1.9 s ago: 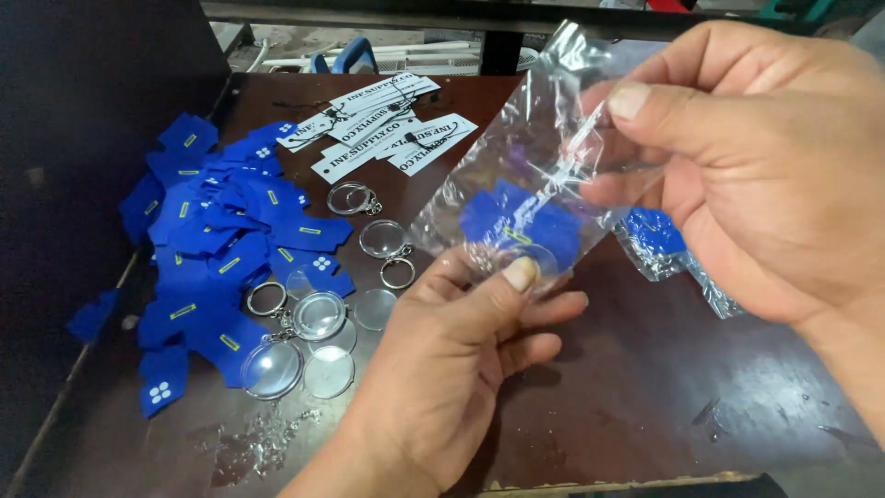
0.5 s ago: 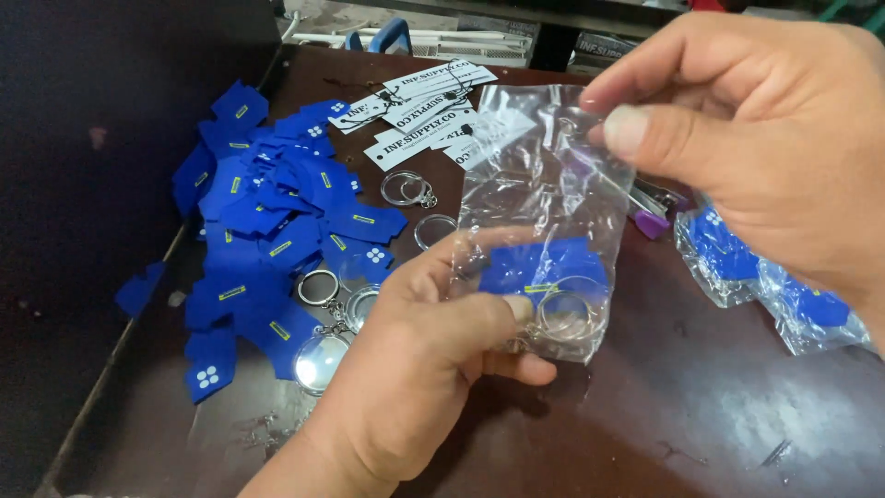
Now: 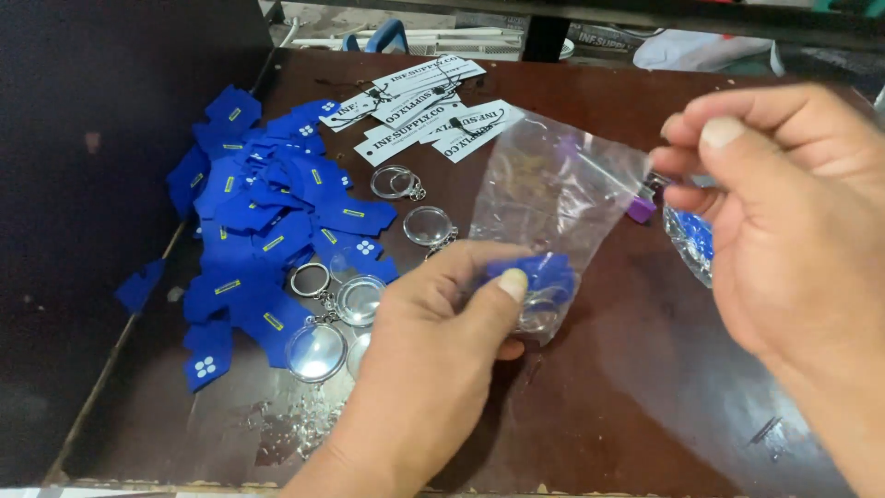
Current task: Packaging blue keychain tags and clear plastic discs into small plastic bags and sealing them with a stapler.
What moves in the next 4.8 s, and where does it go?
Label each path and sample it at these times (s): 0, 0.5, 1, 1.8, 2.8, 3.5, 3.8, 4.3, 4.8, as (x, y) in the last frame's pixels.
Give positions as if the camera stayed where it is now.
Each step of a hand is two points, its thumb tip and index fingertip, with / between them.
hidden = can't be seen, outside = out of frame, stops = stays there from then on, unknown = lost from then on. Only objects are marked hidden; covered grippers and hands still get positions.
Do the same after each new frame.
clear plastic bag with blue tags and keyring: (550, 221) (636, 272) (627, 304) (614, 353) (621, 348) (621, 358) (623, 360) (638, 343) (608, 314)
blue tag with four white dots: (372, 257) (372, 257) (372, 257) (372, 257) (368, 242) (362, 227) (358, 232) (504, 113) (593, 229)
blue tag with yellow label: (355, 214) (355, 214) (350, 216) (356, 211) (332, 171) stops
left hand: (515, 280)/(541, 267) (560, 334)/(569, 321) (534, 425)/(561, 378) (561, 380)/(595, 351) (556, 365)/(579, 337) (551, 356)/(569, 337) (547, 355)/(569, 346) (548, 352)/(560, 360) (545, 354)/(572, 354)
right hand: (701, 136)/(687, 122) (435, 165)/(413, 174) (399, 224)/(369, 211) (384, 192)/(402, 194) (385, 251)/(383, 235) (378, 244)/(391, 225) (375, 234)/(388, 222) (524, 119)/(526, 111) (617, 239)/(608, 228)

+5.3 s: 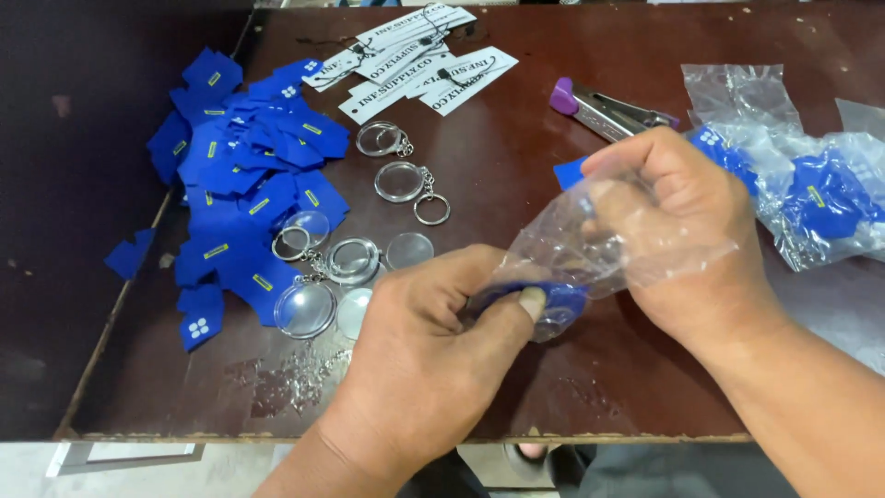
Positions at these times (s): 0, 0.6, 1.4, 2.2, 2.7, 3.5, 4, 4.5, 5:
clear plastic bag with blue tags and keyring: (581, 256) (579, 248) (559, 241) (551, 235) (551, 235) (535, 218) (541, 217) (544, 240) (534, 259)
blue tag with four white dots: (574, 177) (578, 187) (568, 188) (568, 189) (571, 184) (571, 186) (555, 213) (546, 215) (545, 229)
left hand: (530, 300)/(545, 303) (528, 300)/(553, 293) (520, 294)/(547, 286) (518, 290)/(544, 285) (516, 292)/(545, 286) (501, 241)/(525, 223) (514, 246)/(509, 252) (520, 189)/(519, 223) (499, 178)/(515, 209)
right hand: (601, 195)/(584, 187) (598, 197)/(581, 193) (589, 189)/(578, 191) (591, 190)/(579, 188) (599, 190)/(587, 182) (599, 180)/(580, 192) (564, 201)/(561, 222) (567, 201)/(572, 232) (563, 207)/(565, 232)

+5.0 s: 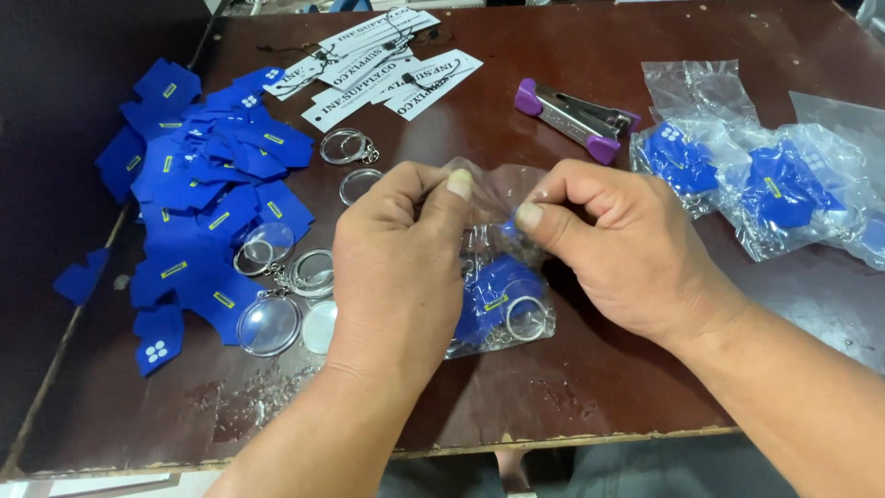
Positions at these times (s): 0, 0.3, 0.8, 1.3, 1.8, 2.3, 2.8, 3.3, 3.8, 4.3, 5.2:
clear plastic bag with blue tags and keyring: (501, 260) (510, 271) (506, 249) (512, 254) (516, 259) (510, 250) (507, 240) (519, 246) stops
blue tag with four white dots: (510, 230) (520, 214) (556, 196) (573, 158) (593, 140) (606, 127) (599, 124) (551, 122) (550, 111) (544, 135) (553, 123)
left hand: (461, 180)/(478, 211) (477, 195)/(485, 224) (477, 192)/(477, 230) (469, 194)/(472, 230) (473, 200)/(478, 231) (473, 187)/(479, 230) (475, 179)/(476, 216) (480, 182)/(477, 221) (477, 181)/(467, 211) (477, 187)/(470, 217) (480, 192)/(478, 222)
right hand: (528, 206)/(532, 231) (546, 185)/(537, 202) (571, 169)/(552, 180) (576, 165)/(584, 153) (595, 151)/(603, 139) (616, 135)/(626, 117) (603, 140)/(614, 139) (560, 121)/(567, 127) (567, 108)/(571, 117) (554, 132)/(555, 141) (563, 120)/(565, 132)

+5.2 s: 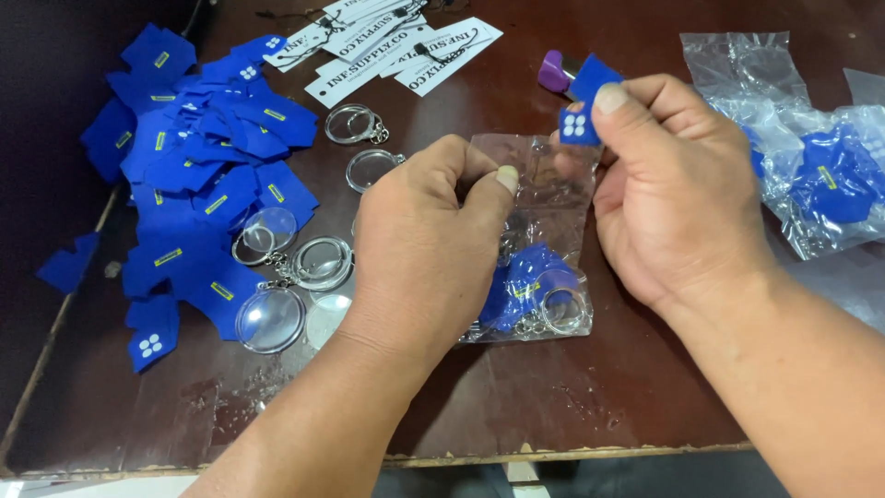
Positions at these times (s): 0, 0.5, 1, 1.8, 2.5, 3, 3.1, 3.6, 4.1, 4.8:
blue tag with four white dots: (586, 101) (559, 117) (559, 125) (546, 140) (552, 154) (563, 121) (564, 121) (581, 112) (579, 110) (563, 119)
left hand: (500, 177)/(497, 211) (501, 177)/(496, 210) (505, 176)/(493, 211) (517, 183)/(497, 203) (494, 159)/(486, 198) (498, 162)/(490, 202) (498, 162)/(489, 204) (496, 159)/(477, 216) (502, 176)/(485, 205) (520, 187)/(494, 200)
right hand: (597, 97)/(600, 111) (573, 107)/(575, 124) (573, 116)/(578, 132) (555, 136)/(564, 142) (566, 142)/(554, 140) (580, 108)/(585, 117) (577, 110)/(584, 115) (594, 108)/(603, 106) (578, 121)/(600, 106) (569, 119)/(588, 123)

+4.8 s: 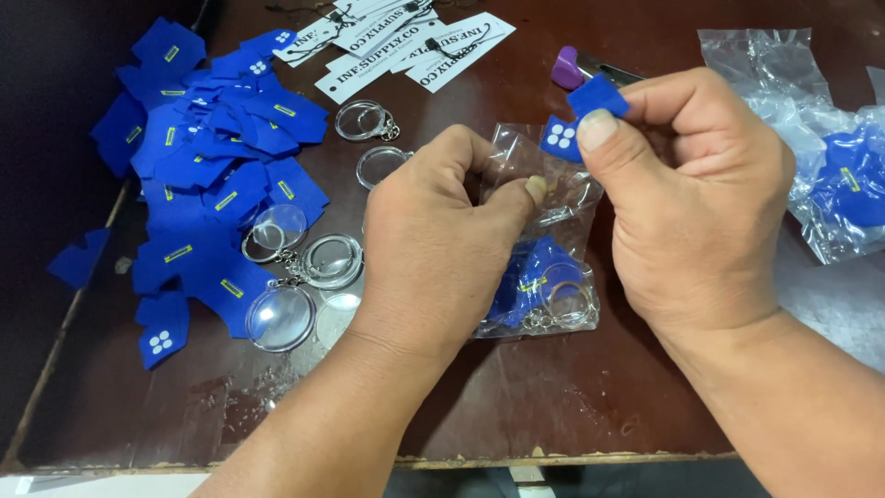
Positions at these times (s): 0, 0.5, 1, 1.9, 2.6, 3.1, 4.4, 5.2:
clear plastic bag with blue tags and keyring: (548, 232) (547, 234) (537, 237) (531, 225) (537, 224) (539, 226) (542, 229) (546, 232)
blue tag with four white dots: (581, 116) (558, 137) (528, 244) (595, 252) (618, 279) (636, 245) (622, 87) (577, 113)
left hand: (535, 185)/(508, 198) (529, 171)/(508, 199) (512, 151)/(500, 199) (494, 143)/(486, 194) (490, 166)/(501, 188) (494, 164)/(503, 190) (529, 184)/(504, 189) (540, 194)/(511, 192)
right hand: (587, 116)/(606, 120) (574, 150)/(575, 154) (547, 154)/(523, 176) (580, 267)/(570, 237) (620, 261)/(621, 255) (655, 230)/(656, 239) (622, 97)/(638, 80) (588, 112)/(595, 114)

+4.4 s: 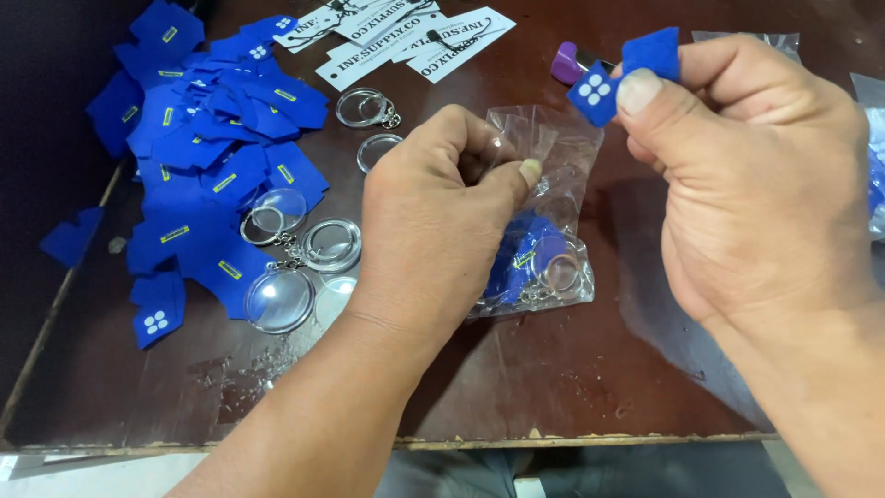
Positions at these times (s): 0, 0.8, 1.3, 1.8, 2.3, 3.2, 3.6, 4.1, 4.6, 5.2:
clear plastic bag with blue tags and keyring: (542, 214) (546, 218) (548, 218) (545, 222) (545, 224) (535, 227) (537, 226) (534, 220) (558, 163) (570, 159)
blue tag with four white dots: (625, 73) (580, 99) (604, 87) (577, 128) (563, 125) (576, 151) (569, 139) (565, 164) (606, 126) (570, 144)
left hand: (530, 170)/(506, 174) (541, 180)/(513, 176) (539, 173)/(514, 178) (536, 175)/(515, 181) (535, 177)/(518, 180) (516, 159)/(529, 170) (517, 154)/(522, 178) (508, 136)/(513, 168) (546, 186)/(536, 159) (533, 188)/(523, 172)
right hand: (624, 85)/(640, 69) (590, 100)/(597, 101) (613, 89)/(626, 93) (579, 143)/(581, 153) (572, 132)/(562, 149) (575, 146)/(557, 167) (584, 128)/(575, 146) (578, 142)/(565, 78) (611, 77)/(600, 72) (639, 72)/(636, 72)

